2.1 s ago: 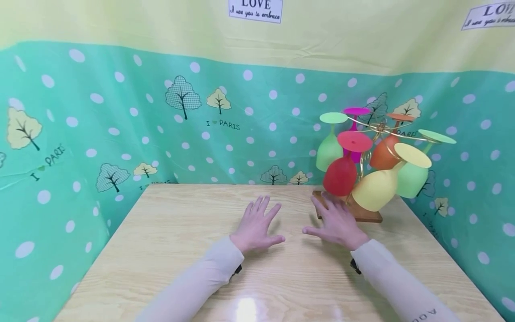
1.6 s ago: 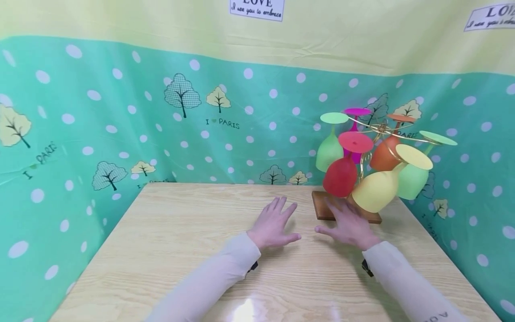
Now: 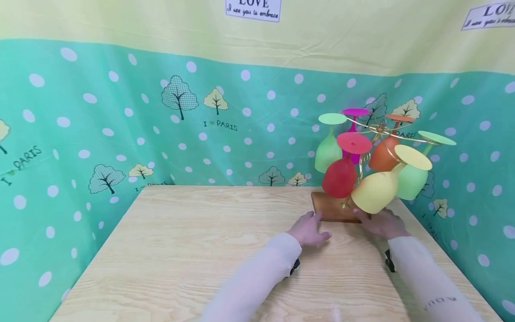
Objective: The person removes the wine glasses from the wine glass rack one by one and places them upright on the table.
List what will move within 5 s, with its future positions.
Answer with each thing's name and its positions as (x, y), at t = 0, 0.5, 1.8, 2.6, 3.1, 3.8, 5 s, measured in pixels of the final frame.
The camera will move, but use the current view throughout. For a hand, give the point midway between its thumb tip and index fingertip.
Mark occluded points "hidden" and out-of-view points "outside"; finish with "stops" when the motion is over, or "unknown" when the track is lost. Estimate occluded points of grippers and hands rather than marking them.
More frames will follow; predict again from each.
gold wire wine glass rack with wooden base: (356, 185) (356, 184) (352, 186) (345, 186) (340, 187) (335, 188) (323, 188)
yellow plastic wine glass: (385, 184) (385, 184) (379, 185) (371, 188) (365, 187) (358, 189) (343, 189)
light green plastic wine glass: (414, 175) (414, 175) (411, 177) (403, 178) (398, 178) (391, 179) (377, 177)
left hand: (325, 224) (325, 228) (318, 226) (309, 222) (303, 221) (297, 219) (284, 221)
right hand: (361, 211) (359, 209) (353, 209) (344, 209) (342, 207) (334, 208) (325, 209)

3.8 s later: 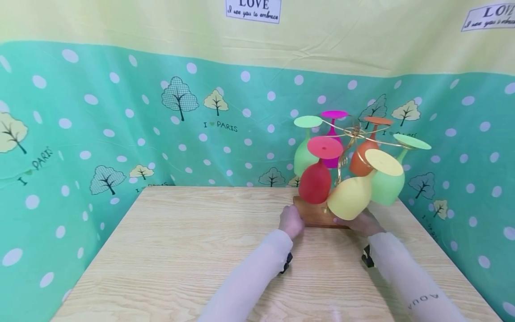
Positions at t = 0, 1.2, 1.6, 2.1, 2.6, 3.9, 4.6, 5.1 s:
gold wire wine glass rack with wooden base: (335, 189) (323, 189) (320, 190) (314, 189) (309, 189) (297, 189) (289, 189) (284, 189)
yellow plastic wine glass: (358, 190) (343, 189) (339, 190) (332, 189) (325, 189) (311, 190) (302, 190) (296, 190)
light green plastic wine glass: (391, 180) (377, 178) (372, 178) (365, 177) (359, 176) (345, 175) (336, 176) (330, 176)
left hand: (297, 220) (284, 222) (283, 222) (278, 223) (273, 224) (262, 225) (255, 226) (249, 226)
right hand: (335, 209) (325, 210) (322, 213) (317, 214) (313, 217) (301, 215) (293, 215) (288, 215)

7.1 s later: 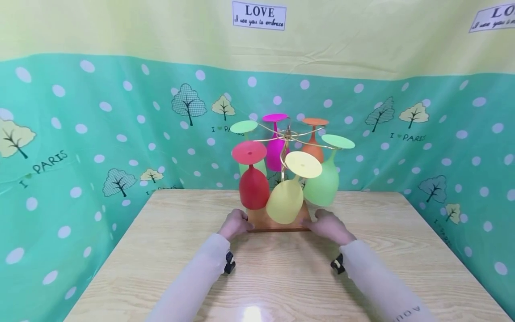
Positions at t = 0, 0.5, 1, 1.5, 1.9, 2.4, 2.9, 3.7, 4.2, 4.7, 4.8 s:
yellow plastic wine glass: (290, 193) (289, 193) (289, 193) (290, 194) (291, 196) (289, 201) (285, 193) (300, 197) (306, 213) (299, 232) (300, 236)
left hand: (248, 229) (247, 229) (244, 229) (246, 229) (247, 229) (246, 229) (247, 229) (246, 228) (248, 223) (271, 254) (273, 258)
right hand: (306, 220) (317, 229) (318, 185) (308, 174) (304, 173) (297, 166) (294, 158) (323, 163) (333, 182) (331, 208) (332, 211)

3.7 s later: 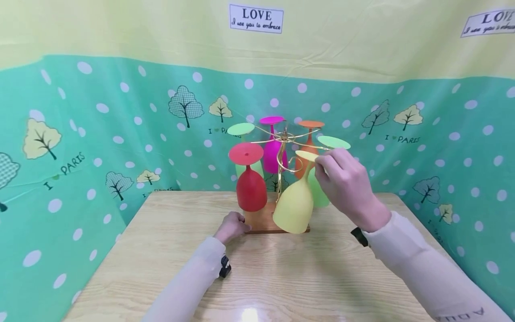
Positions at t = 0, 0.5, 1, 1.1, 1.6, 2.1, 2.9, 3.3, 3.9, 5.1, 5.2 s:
yellow plastic wine glass: (297, 199) (303, 214) (295, 233) (296, 237) (283, 239) (272, 238) (238, 230) (218, 221) (197, 199) (162, 192) (161, 192)
left hand: (243, 229) (245, 225) (268, 255) (270, 259) (258, 249) (248, 246) (215, 234) (196, 220) (182, 194) (153, 183) (153, 184)
right hand: (319, 165) (329, 183) (328, 209) (328, 213) (320, 228) (310, 234) (303, 221) stops

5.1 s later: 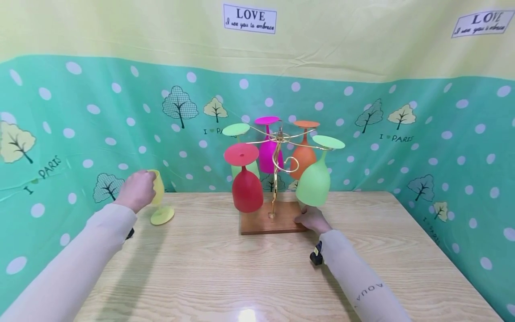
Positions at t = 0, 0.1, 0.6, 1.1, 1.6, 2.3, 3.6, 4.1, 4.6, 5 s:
left hand: (147, 185) (147, 186) (145, 188) (148, 183) (168, 189) (215, 212) (238, 229) stops
right hand: (296, 220) (296, 220) (297, 220) (296, 220) (296, 220) (296, 221) (297, 221) (306, 213) (331, 193) (349, 164)

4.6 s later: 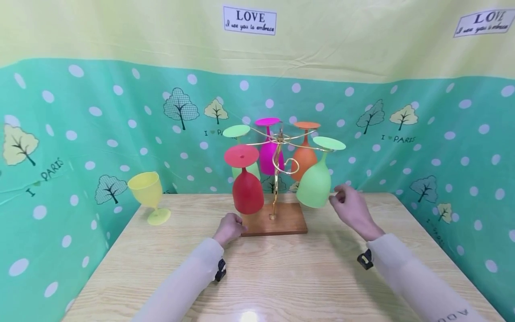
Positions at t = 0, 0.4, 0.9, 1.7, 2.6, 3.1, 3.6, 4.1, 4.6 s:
light green plastic wine glass: (317, 179) (317, 179) (317, 179) (313, 178) (324, 184) (322, 185) (314, 182) (318, 177) (329, 185)
right hand: (332, 194) (350, 165) (345, 147) (327, 151) (338, 146) (332, 143) (324, 140) (330, 138) (347, 148)

